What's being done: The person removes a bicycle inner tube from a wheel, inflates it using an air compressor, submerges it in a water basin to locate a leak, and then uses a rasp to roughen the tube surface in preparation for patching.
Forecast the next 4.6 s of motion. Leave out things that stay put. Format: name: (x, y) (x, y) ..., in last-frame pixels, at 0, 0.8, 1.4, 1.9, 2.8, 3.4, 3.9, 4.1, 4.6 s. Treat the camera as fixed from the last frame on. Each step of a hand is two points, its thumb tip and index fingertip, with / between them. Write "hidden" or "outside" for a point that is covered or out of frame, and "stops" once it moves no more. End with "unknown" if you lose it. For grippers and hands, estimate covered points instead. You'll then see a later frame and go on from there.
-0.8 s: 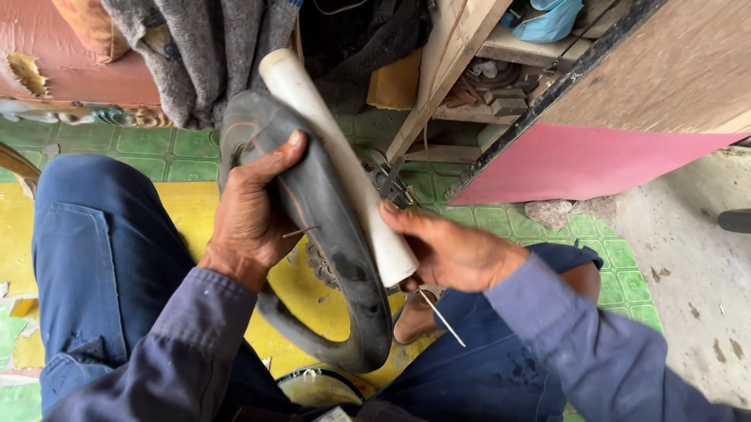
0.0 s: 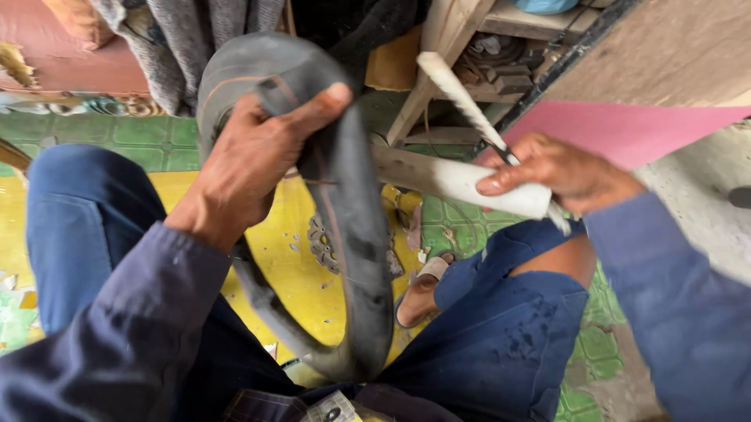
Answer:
black rubber inner tube: (340, 188) (338, 190) (351, 220) (363, 199) (355, 197) (335, 206) (319, 207) (333, 204) (334, 199)
white plastic pipe: (452, 181) (363, 144) (333, 233) (339, 218) (324, 230) (293, 248) (306, 260) (326, 250) (330, 248)
white hacksaw blade: (495, 141) (405, 201) (427, 191) (443, 170) (399, 152) (422, 150) (408, 105) (409, 102) (390, 91)
small thin stick: (320, 182) (314, 182) (331, 203) (334, 192) (340, 173) (342, 186) (344, 201) (345, 208) (340, 215)
left hand: (339, 100)/(339, 113) (334, 120)/(335, 159) (332, 153)/(357, 215) (345, 141)/(358, 205) (328, 163)/(356, 208) (301, 183)/(336, 242) (270, 178)/(377, 237) (288, 190)/(369, 207) (294, 198)/(376, 211)
right hand: (488, 185)/(480, 191) (369, 245)/(377, 240) (389, 223)/(377, 221) (406, 205)/(404, 209) (396, 217)/(380, 181) (357, 230)/(332, 178) (329, 189)/(304, 154) (333, 193)/(313, 178) (356, 192)/(332, 153)

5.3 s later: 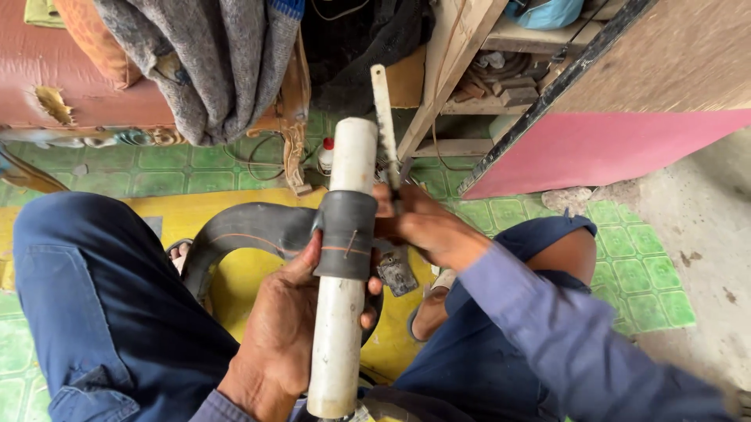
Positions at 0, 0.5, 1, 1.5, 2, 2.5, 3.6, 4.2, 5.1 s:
black rubber inner tube: (346, 234) (313, 192) (331, 215) (317, 171) (320, 188) (323, 187) (326, 198) (330, 200) (303, 190)
white plastic pipe: (343, 270) (312, 220) (329, 240) (317, 196) (320, 212) (321, 211) (326, 221) (329, 222) (303, 213)
white hacksaw blade: (391, 164) (590, 298) (522, 257) (445, 155) (391, 180) (371, 167) (336, 173) (331, 187) (396, 178)
small thin stick: (350, 244) (317, 194) (340, 219) (330, 173) (331, 190) (333, 191) (336, 198) (352, 188) (373, 175)
left hand: (309, 224)/(363, 235) (284, 197)/(332, 204) (306, 213)/(346, 220) (289, 173)/(328, 178) (292, 188)/(332, 192) (295, 189)/(334, 195) (305, 194)/(337, 206) (306, 195)/(337, 205) (275, 192)/(315, 196)
right hand: (383, 223)/(360, 202) (525, 310)/(561, 275) (508, 275)/(530, 249) (447, 180)/(446, 176) (401, 197)/(400, 195) (354, 204)/(360, 189) (337, 203)/(336, 189) (337, 203)/(337, 190) (378, 182)/(378, 168)

